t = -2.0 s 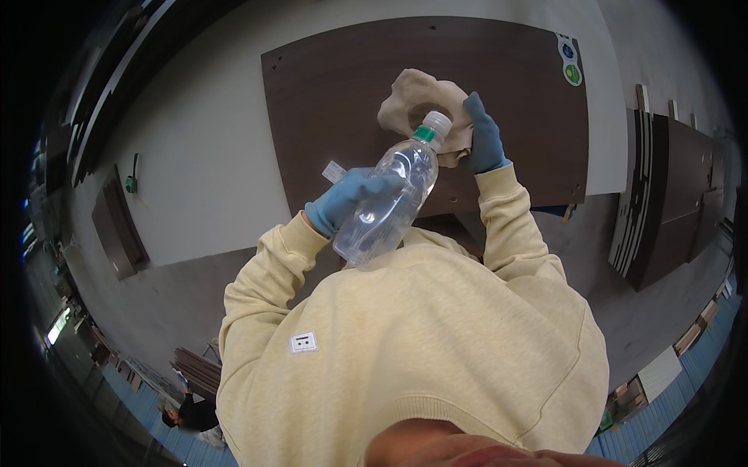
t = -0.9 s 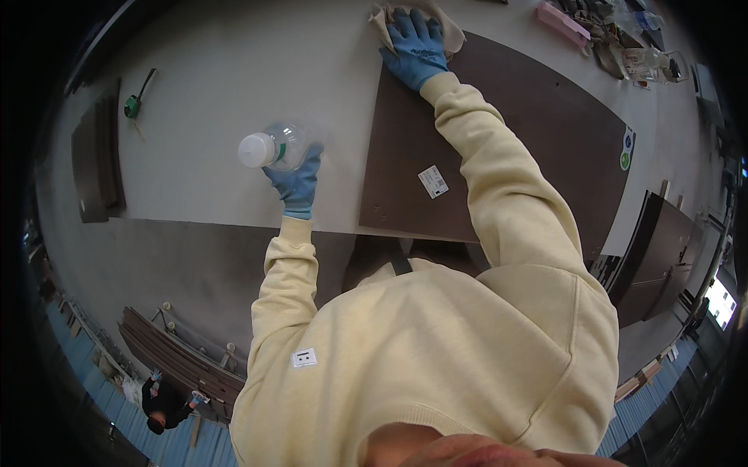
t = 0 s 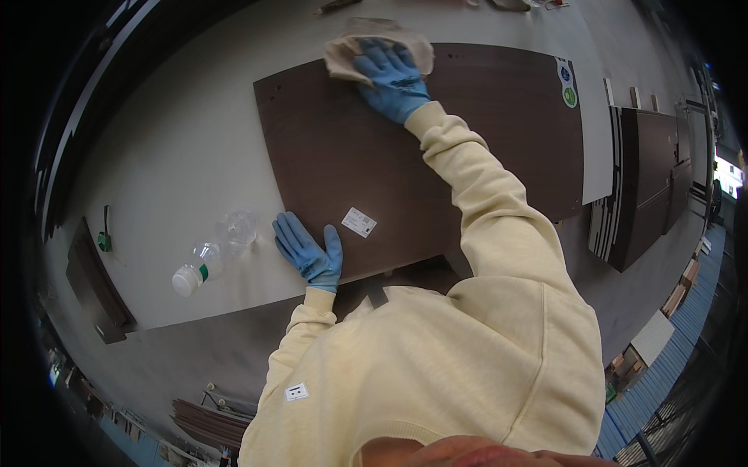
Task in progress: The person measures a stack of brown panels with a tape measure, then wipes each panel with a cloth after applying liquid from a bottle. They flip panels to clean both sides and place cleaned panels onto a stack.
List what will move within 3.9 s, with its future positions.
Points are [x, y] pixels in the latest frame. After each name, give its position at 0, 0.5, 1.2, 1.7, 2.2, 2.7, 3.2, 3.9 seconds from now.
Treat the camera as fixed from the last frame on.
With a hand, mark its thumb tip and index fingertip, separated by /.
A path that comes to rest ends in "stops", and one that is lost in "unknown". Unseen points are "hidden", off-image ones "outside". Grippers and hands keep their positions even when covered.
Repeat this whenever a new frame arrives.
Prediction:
beige cloth: [376, 51] [556, 68] [553, 83] [382, 74] [433, 90] [569, 123] [248, 103] [581, 119]
left hand: [329, 229]/[287, 217] [326, 230]/[290, 214] [320, 230]/[287, 214] [323, 227]/[287, 218] [310, 233]/[285, 224] stops
right hand: [366, 83]/[365, 61] [521, 55]/[544, 47] [525, 84]/[540, 76] [349, 116]/[351, 82] [424, 128]/[422, 107] [541, 110]/[566, 108] [244, 141]/[232, 119] [565, 129]/[577, 124]

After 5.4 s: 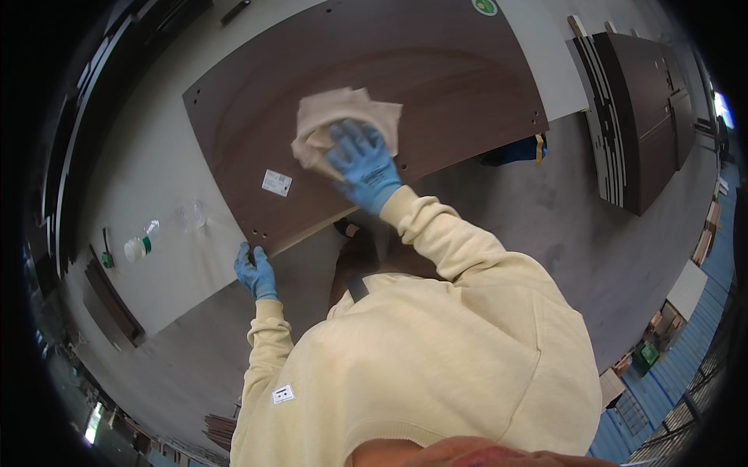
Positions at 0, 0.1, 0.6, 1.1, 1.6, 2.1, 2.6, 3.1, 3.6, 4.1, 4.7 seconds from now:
beige cloth: [345, 126] [360, 113] [516, 90] [547, 100] [265, 198] [265, 232] [211, 227] [456, 127] [241, 242] [273, 222] [507, 99]
left hand: [256, 248]/[245, 244] [253, 250]/[243, 246] [246, 253]/[240, 249] [250, 246]/[243, 243] [243, 248]/[250, 239] [251, 283]/[264, 268] [271, 283]/[283, 270] [284, 265]/[296, 257] [292, 275]/[303, 266] [298, 278]/[308, 269] [300, 251]/[316, 245]
right hand: [348, 168]/[348, 140] [347, 154]/[343, 128] [468, 121]/[488, 99] [516, 109]/[534, 96] [289, 225]/[277, 202] [315, 237]/[289, 236] [251, 230]/[231, 216] [451, 163]/[441, 138] [273, 257]/[256, 251] [313, 237]/[290, 225] [481, 130]/[482, 109]

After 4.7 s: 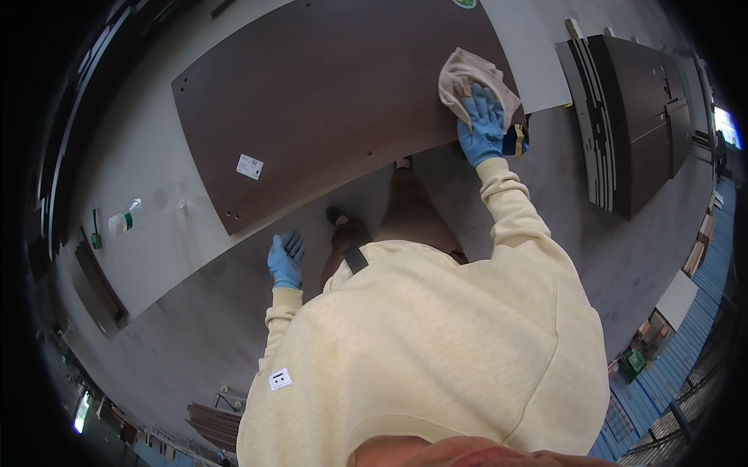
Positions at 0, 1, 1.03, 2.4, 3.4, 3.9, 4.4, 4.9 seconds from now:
beige cloth: [476, 86] [535, 25] [532, 26] [516, 25] [516, 25] [516, 25] [516, 25] hidden
brown wooden panel: [345, 88] [340, 89] [343, 89] [334, 122] [308, 122] [277, 6] [288, 44] [335, 52]
left hand: [274, 235]/[290, 230] [277, 208]/[281, 223] [279, 206]/[285, 217] [317, 210]/[332, 200] [212, 240]/[248, 209] [129, 86]/[75, 97] outside/[121, 48] outside
right hand: [454, 120]/[455, 98] [520, 30]/[530, 21] [511, 30]/[521, 17] [304, 46]/[306, 18] [421, 144]/[406, 95] outside outside outside

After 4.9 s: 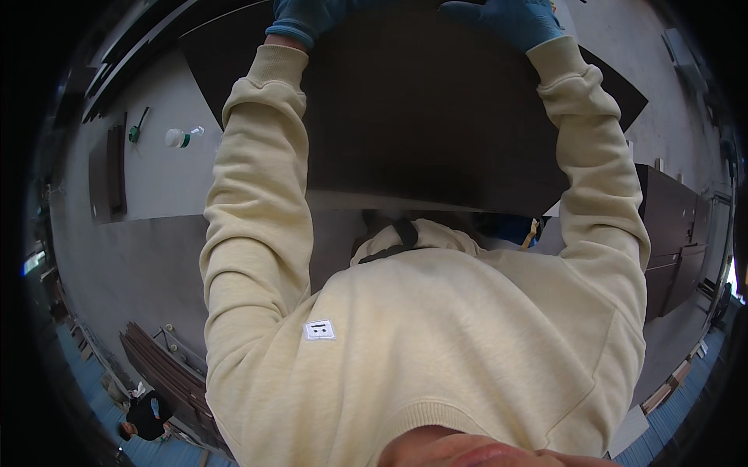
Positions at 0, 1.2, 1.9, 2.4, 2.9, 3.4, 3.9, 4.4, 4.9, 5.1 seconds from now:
beige cloth: hidden [564, 84] [491, 54] [263, 72] [364, 40] [522, 96] [266, 110] [390, 89] [543, 182] [470, 149]
brown wooden panel: [415, 103] [411, 131] [394, 134] stops
left hand: outside [378, 91]/[362, 69] [365, 127]/[344, 104] [304, 144]/[287, 132] [294, 193]/[268, 180] [295, 191]/[267, 180] [295, 191]/[266, 180] [294, 195]/[279, 190] stops
right hand: [444, 14]/[485, 8] [549, 103]/[554, 94] [466, 72]/[484, 56] [249, 103]/[249, 79] [352, 71]/[352, 50] [514, 105]/[528, 96] [258, 141]/[256, 119] [373, 114]/[377, 92] [529, 176]/[548, 171] [455, 142]/[477, 127]

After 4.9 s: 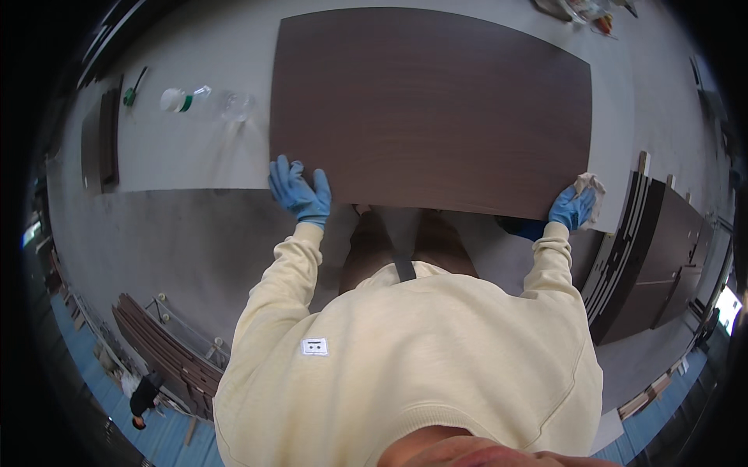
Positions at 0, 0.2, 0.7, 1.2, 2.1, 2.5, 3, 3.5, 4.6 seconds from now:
beige cloth: [589, 195] [542, 151] [280, 162] [537, 179] [285, 172] [376, 174] [583, 179] [617, 156] [573, 274]
brown wooden panel: [432, 107] [432, 107] [432, 107] [432, 107] [432, 107] [432, 107] [438, 115] [446, 116] [444, 127]
left hand: [319, 170]/[300, 164] [321, 171]/[301, 163] [252, 214]/[245, 208] [273, 194]/[279, 190] [239, 197]/[269, 179] [255, 191]/[289, 186] [316, 180]/[332, 177] [316, 183]/[327, 180] [306, 184]/[318, 183]
right hand: [571, 182]/[588, 180] [506, 135]/[531, 123] [267, 205]/[255, 184] [513, 180]/[529, 165] [272, 210]/[260, 196] [356, 207]/[350, 184] [569, 188]/[578, 172] [607, 166]/[609, 156] [583, 270]/[580, 265]

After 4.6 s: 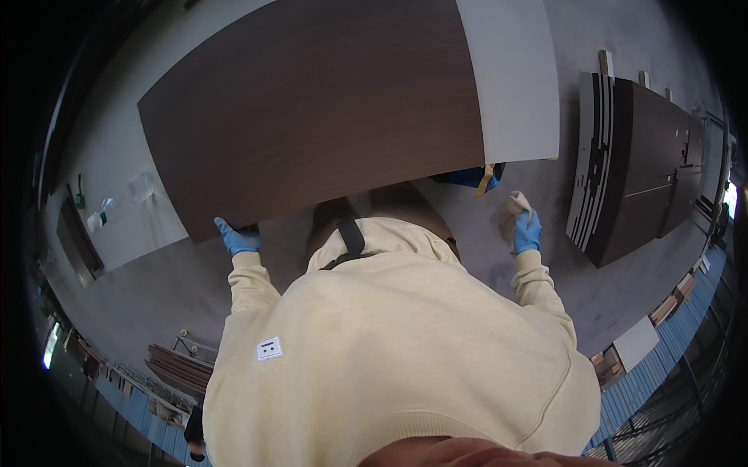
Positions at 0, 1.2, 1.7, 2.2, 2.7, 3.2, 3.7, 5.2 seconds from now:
beige cloth: [514, 215] [412, 136] [593, 169] [564, 113] [527, 67] [233, 37] [183, 243] [451, 48]
brown wooden panel: [318, 107] [315, 106] [320, 104] [306, 98] [298, 100] [276, 114] [303, 104] [282, 117]
left hand: [215, 218]/[231, 207] [212, 215]/[229, 204] [213, 214]/[231, 203] [215, 215]/[230, 203] [222, 210]/[237, 197] [232, 210]/[249, 200] [275, 221]/[282, 212] [231, 228]/[245, 216]
right hand: [526, 208]/[522, 202] [398, 170]/[395, 143] [614, 167]/[610, 170] [561, 118]/[572, 110] [504, 64]/[512, 52] [225, 52]/[222, 30] [203, 267]/[195, 262] [334, 220]/[312, 195]

